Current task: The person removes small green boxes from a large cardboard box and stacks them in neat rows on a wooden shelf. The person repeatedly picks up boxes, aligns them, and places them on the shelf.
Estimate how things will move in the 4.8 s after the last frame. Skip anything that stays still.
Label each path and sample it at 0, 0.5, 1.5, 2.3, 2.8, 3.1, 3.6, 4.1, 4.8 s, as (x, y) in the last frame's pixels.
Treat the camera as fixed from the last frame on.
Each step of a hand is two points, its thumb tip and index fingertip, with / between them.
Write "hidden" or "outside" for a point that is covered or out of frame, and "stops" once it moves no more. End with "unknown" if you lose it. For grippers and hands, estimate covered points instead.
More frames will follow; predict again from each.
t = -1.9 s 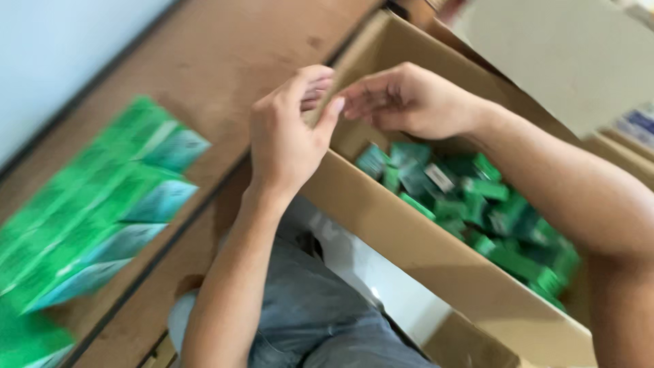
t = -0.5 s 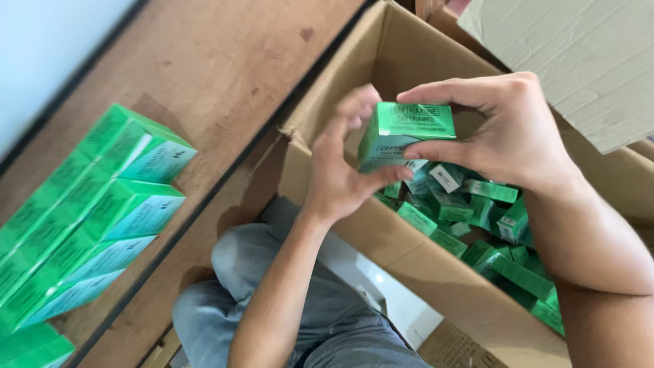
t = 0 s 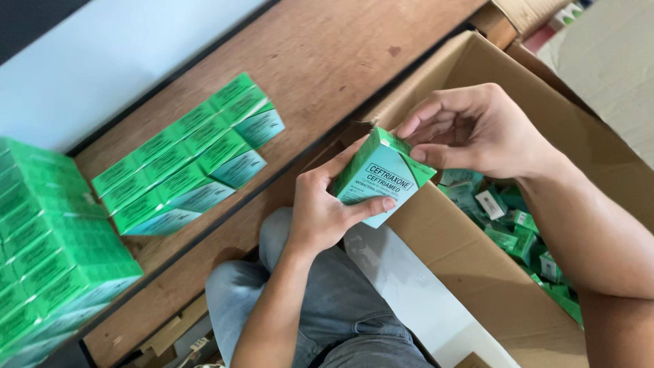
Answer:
green ceftriaxone box: (380, 177) (331, 190) (258, 123) stops
green ceftriaxone box: (250, 112) (250, 112) (250, 112) (244, 92) (246, 92) (246, 90) (246, 93) (252, 91) (240, 106)
left hand: (395, 202)/(373, 138) (334, 213)/(316, 161) (238, 155)/(204, 125) (233, 103)/(232, 95) (239, 101)/(235, 95) (238, 100)/(236, 95) (236, 101)/(236, 98) (242, 99)/(242, 98) (229, 92)/(211, 84)
right hand: (420, 155)/(404, 133) (342, 160)/(340, 152) (257, 86)/(247, 63) (261, 84)/(257, 62) (258, 89)/(264, 59) (258, 85)/(262, 59) (258, 90)/(265, 57) (268, 90)/(268, 70) (250, 90)/(259, 50)

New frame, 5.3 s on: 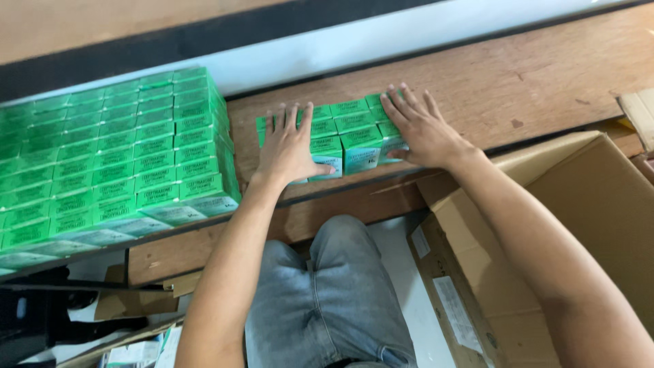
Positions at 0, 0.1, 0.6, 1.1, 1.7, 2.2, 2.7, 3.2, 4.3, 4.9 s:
left hand: (332, 176)/(307, 102) (330, 174)/(305, 103) (364, 150)/(340, 97) (395, 152)/(382, 125) (396, 157)/(383, 121) (394, 157)/(383, 120) (395, 160)/(383, 119) (395, 160)/(386, 120) (324, 180)/(294, 108) (316, 177)/(288, 111)
right hand: (386, 160)/(383, 93) (386, 158)/(382, 94) (409, 112)/(411, 99) (406, 113)/(401, 108) (407, 106)/(404, 99) (406, 113)/(409, 91) (403, 116)/(412, 89) (404, 117)/(399, 97) (374, 178)/(371, 99) (359, 168)/(356, 94)

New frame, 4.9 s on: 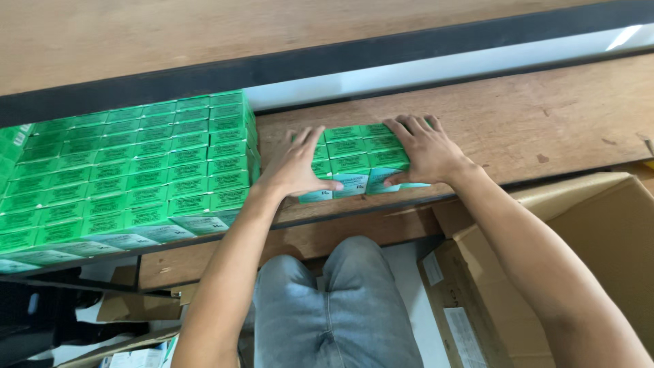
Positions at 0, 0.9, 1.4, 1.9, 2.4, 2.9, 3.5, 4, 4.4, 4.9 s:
row of three green boxes: (310, 158) (305, 161) (306, 158) (277, 155) (73, 175) outside outside outside outside outside
row of three green boxes: (347, 154) (346, 152) (344, 150) (347, 156) (255, 140) (109, 127) hidden hidden hidden hidden
left hand: (339, 193)/(318, 127) (343, 186)/(323, 125) (328, 193)/(310, 123) (289, 181)/(273, 112) (127, 199)/(52, 128) (5, 217)/outside outside outside (5, 168)/(13, 143) (7, 166)/(15, 141)
right hand: (384, 188)/(387, 115) (385, 184)/(386, 115) (363, 189)/(349, 109) (357, 185)/(333, 127) (278, 161)/(250, 102) (116, 155)/(131, 106) (39, 87)/(37, 48) (71, 72)/(83, 45) (77, 84)/(92, 64) (43, 126)/(55, 112)

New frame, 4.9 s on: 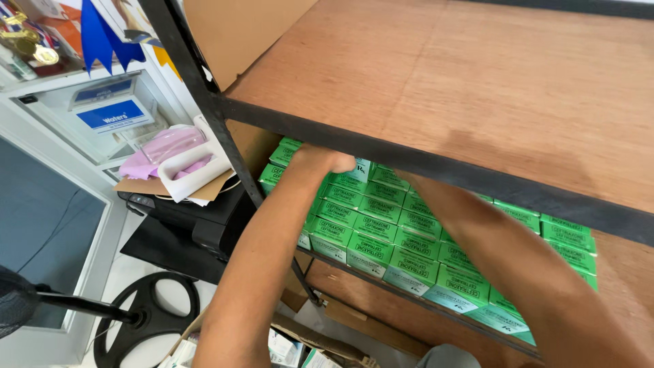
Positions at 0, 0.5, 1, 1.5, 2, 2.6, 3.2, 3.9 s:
row of three green boxes: (354, 169) (351, 173) (347, 150) stops
left hand: (346, 154)/(355, 133) (358, 159)/(360, 134) outside outside outside outside outside outside
right hand: (382, 130)/(386, 117) (410, 189)/(409, 168) outside outside outside outside outside outside

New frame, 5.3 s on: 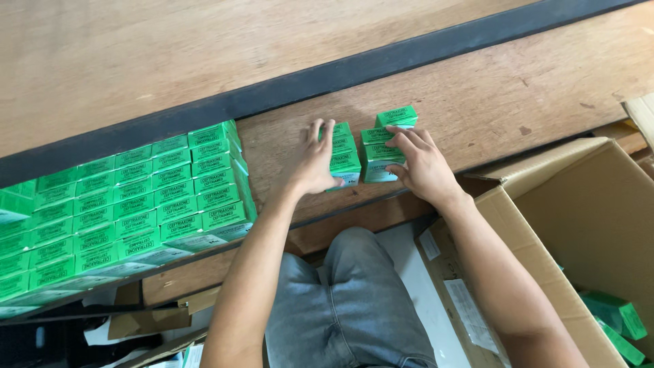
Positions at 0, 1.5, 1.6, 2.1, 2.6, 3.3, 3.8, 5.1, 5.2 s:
green ceftriaxone box: (382, 163) (192, 154) (117, 182) (1, 244) (12, 230) (60, 186) (48, 186) hidden hidden
green ceftriaxone box: (376, 137) (180, 131) (104, 154) outside outside hidden hidden hidden hidden
green ceftriaxone box: (396, 119) (396, 119) (396, 119) (396, 119) (396, 119) hidden hidden (369, 144) (360, 147)
row of three green boxes: (341, 151) outside outside outside outside outside outside hidden hidden
left hand: (342, 185)/(328, 118) (51, 290)/outside outside outside (0, 283)/outside outside outside (362, 158)/(353, 126) (351, 158)/(341, 122)
right hand: (387, 171)/(389, 143) (193, 173)/(202, 116) (125, 197)/(117, 133) (4, 260)/outside (26, 235)/outside (30, 158)/(13, 121) (19, 160)/(0, 117) (378, 157)/(382, 121) (367, 156)/(368, 120)

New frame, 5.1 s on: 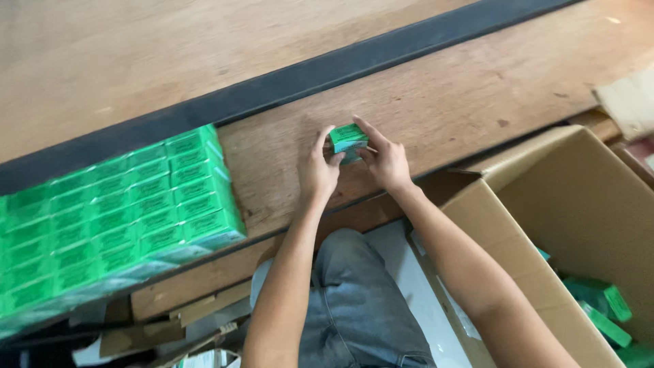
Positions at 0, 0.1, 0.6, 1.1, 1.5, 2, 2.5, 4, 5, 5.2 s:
green ceftriaxone box: (348, 141) (339, 145) (80, 202) (17, 214) (70, 193) hidden hidden hidden hidden hidden
green ceftriaxone box: hidden hidden hidden hidden hidden hidden hidden (616, 266) (623, 251) (622, 253)
left hand: (343, 155)/(331, 124) (332, 156)/(319, 121) (85, 213)/(37, 204) (15, 224)/outside (61, 198)/(54, 188) (40, 207)/(28, 190) (337, 226)/(310, 177) (614, 250)/(635, 244) (618, 266)/(619, 221) (605, 269)/(602, 239)
right hand: (358, 152)/(359, 117) (347, 152)/(345, 117) (116, 190)/(119, 166) (29, 196)/(32, 175) (71, 176)/(78, 160) (63, 186)/(55, 171) (326, 215)/(314, 170) (603, 296)/(602, 272) outside outside

